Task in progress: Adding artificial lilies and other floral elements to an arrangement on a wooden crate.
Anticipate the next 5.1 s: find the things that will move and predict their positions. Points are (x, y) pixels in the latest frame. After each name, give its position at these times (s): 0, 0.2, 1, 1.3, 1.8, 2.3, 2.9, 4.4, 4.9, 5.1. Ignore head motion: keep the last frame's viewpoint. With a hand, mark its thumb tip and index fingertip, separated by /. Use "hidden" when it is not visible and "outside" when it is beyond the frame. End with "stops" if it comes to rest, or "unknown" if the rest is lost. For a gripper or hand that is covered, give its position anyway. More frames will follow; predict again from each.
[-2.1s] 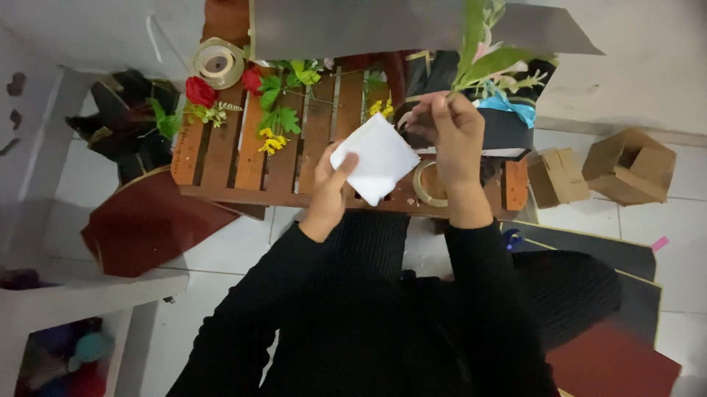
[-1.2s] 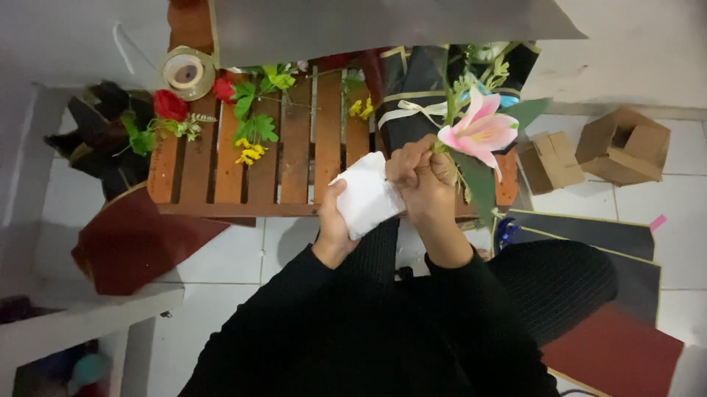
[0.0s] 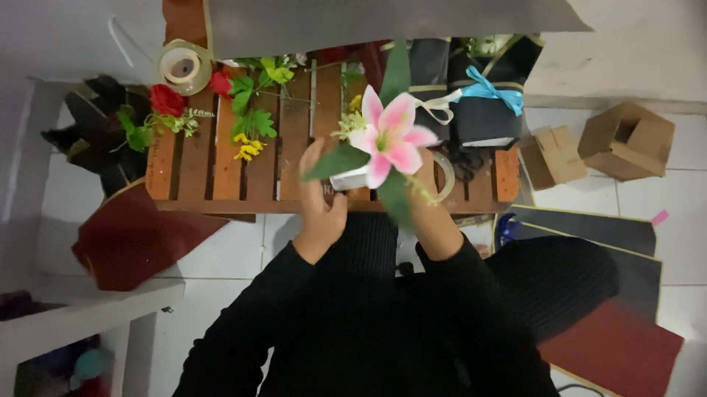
white foam block: (353, 176) (351, 175) hidden hidden hidden (343, 163) (360, 174) hidden (346, 145) (335, 152)
pink artificial lily with leaves: (387, 139) (373, 141) (359, 137) (356, 134) (358, 135) (352, 127) (356, 126) (355, 132) (376, 145) (362, 114)
left hand: (341, 181)/(326, 142) (356, 166)/(358, 150) (358, 164)/(352, 148) (343, 154)/(348, 147) (357, 159)/(354, 146) (355, 156)/(353, 144) (352, 150)/(361, 157) (362, 166)/(354, 148) (351, 157)/(349, 158) (347, 160)/(335, 102)
right hand: (384, 158)/(383, 134) (359, 164)/(370, 143) (356, 156)/(368, 138) (346, 155)/(360, 130) (353, 162)/(359, 141) (361, 143)/(353, 133) (355, 143)/(357, 118) (356, 104)/(346, 143) (363, 163)/(360, 139) (360, 157)/(345, 144)

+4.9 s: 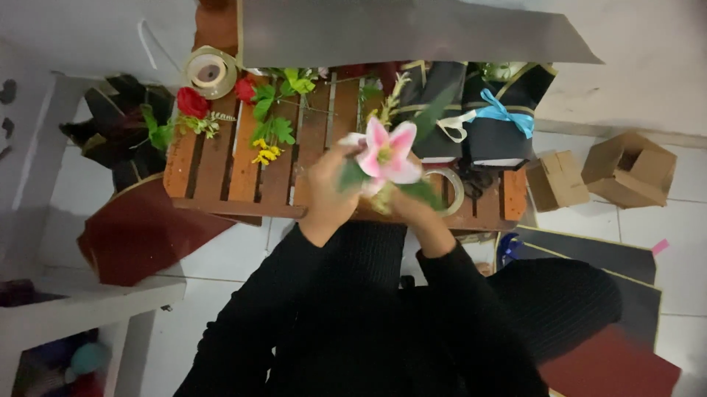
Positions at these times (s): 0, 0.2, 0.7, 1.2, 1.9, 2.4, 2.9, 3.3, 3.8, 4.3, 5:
white foam block: (356, 154) (344, 161) (331, 188) (336, 192) (331, 192) (342, 191) (354, 193) (354, 190) (351, 193) (360, 193) (373, 193)
pink artificial lily with leaves: (384, 156) (372, 125) (317, 131) (336, 152) (303, 164) (319, 140) (355, 145) (347, 134) (370, 158) (359, 182) (353, 173)
left hand: (360, 166)/(358, 167) (358, 169)/(348, 113) (325, 152)/(325, 139) (322, 165)/(324, 154) (326, 182)/(319, 165) (366, 202)/(337, 162) (353, 198)/(358, 183) (356, 195)/(362, 179) (359, 191)/(361, 166) (349, 185)/(346, 161) (364, 183)/(354, 174)
right hand: (371, 172)/(370, 149) (369, 166)/(354, 153) (338, 163)/(331, 153) (338, 176)/(337, 161) (325, 171)/(325, 165) (343, 166)/(349, 167) (366, 183)/(366, 175) (356, 180)/(361, 179) (369, 182)/(375, 190) (372, 197)/(371, 178) (364, 190)/(376, 202)

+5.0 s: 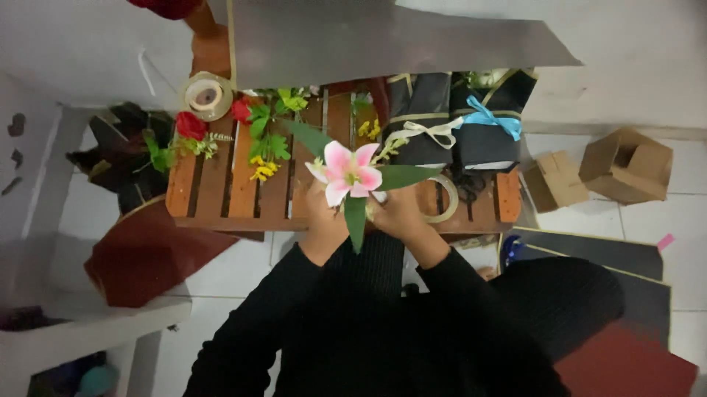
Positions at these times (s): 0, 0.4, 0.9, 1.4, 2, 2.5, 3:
pink artificial lily with leaves: (350, 175) (357, 162) (359, 183) (358, 184) (347, 178) (344, 185) (343, 164)
left hand: (360, 184)/(351, 176) (352, 178)/(351, 161) (354, 185)/(346, 170) (344, 174)/(331, 164) (329, 152)/(323, 154) (332, 136)/(332, 129) (362, 178)/(348, 153)
right hand: (361, 191)/(374, 204) (361, 191)/(373, 200) (347, 196)/(359, 169) (362, 182)/(371, 189) (366, 190)/(378, 198) (363, 178)/(374, 190) (370, 187)/(365, 180)

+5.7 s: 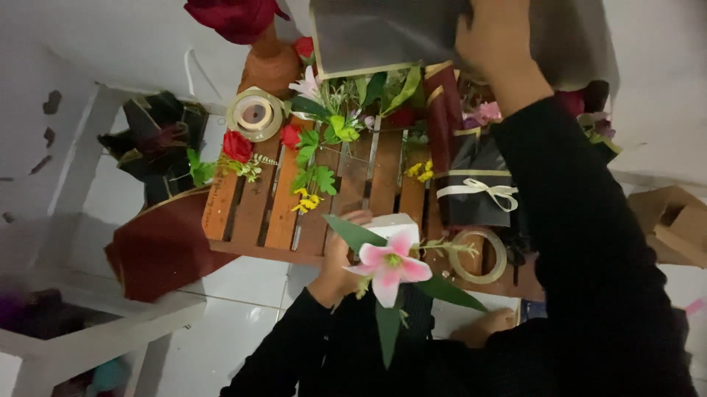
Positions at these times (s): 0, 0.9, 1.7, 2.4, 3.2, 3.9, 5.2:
white foam block: (391, 232) (391, 224) (388, 218) stops
pink artificial lily with leaves: (391, 262) (391, 250) (384, 220) (379, 215) stops
pink artificial lily with leaves: hidden hidden (387, 52) (618, 195) (479, 306) (480, 303) (466, 307)
left hand: (385, 259)/(375, 225) (387, 251)/(365, 214) (372, 241)/(361, 210) (366, 283)/(360, 272) (440, 290)/(446, 301) (436, 288)/(446, 294) (458, 312)/(465, 290)

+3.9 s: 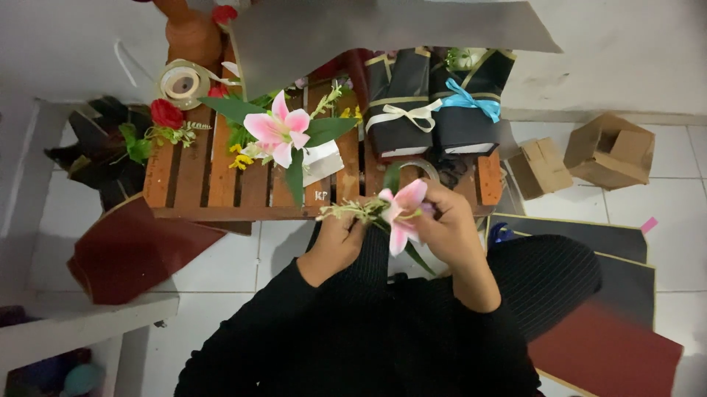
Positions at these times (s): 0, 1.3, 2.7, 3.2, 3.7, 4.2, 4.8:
pink artificial lily with leaves: (400, 213) (384, 214) (383, 211) (386, 213) (382, 216) (387, 234) (378, 257)
left hand: (363, 212)/(376, 218) (378, 221)/(383, 201) (377, 219)/(374, 204) (370, 215)/(370, 207) (376, 215)/(375, 199) (381, 220)/(386, 220) (380, 226)/(385, 239)
right hand: (398, 203)/(404, 212) (393, 209)/(393, 205) (390, 204)/(395, 200) (407, 191)/(402, 194) (401, 197)/(400, 197) (390, 205)/(396, 194) (394, 209)/(387, 208)

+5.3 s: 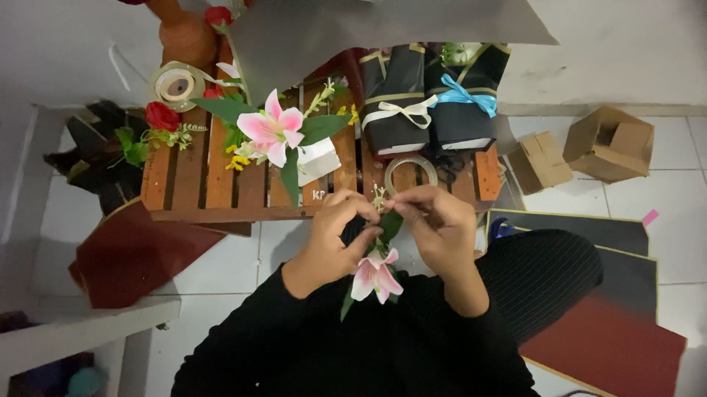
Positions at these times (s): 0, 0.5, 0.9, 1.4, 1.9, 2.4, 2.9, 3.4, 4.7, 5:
pink artificial lily with leaves: (373, 270) (371, 254) (363, 241) (359, 224) (353, 238) (365, 189) (358, 183) (364, 177) (427, 157) (378, 164)
left hand: (383, 226)/(377, 222) (371, 211)/(361, 209) (359, 193)/(349, 194) (361, 216)/(374, 200) (364, 206)/(363, 198) (359, 211)/(364, 193) (364, 208)/(369, 200) (363, 211)/(362, 200) (361, 205)/(362, 199) (387, 216)/(383, 199)
right hand: (394, 201)/(392, 197) (388, 218)/(383, 199) (373, 228)/(372, 203) (384, 208)/(391, 210) (370, 221)/(380, 221) (391, 208)/(391, 210) (376, 213)/(398, 201) (378, 211)/(402, 177) (423, 206)/(431, 205) (397, 210)/(401, 207)

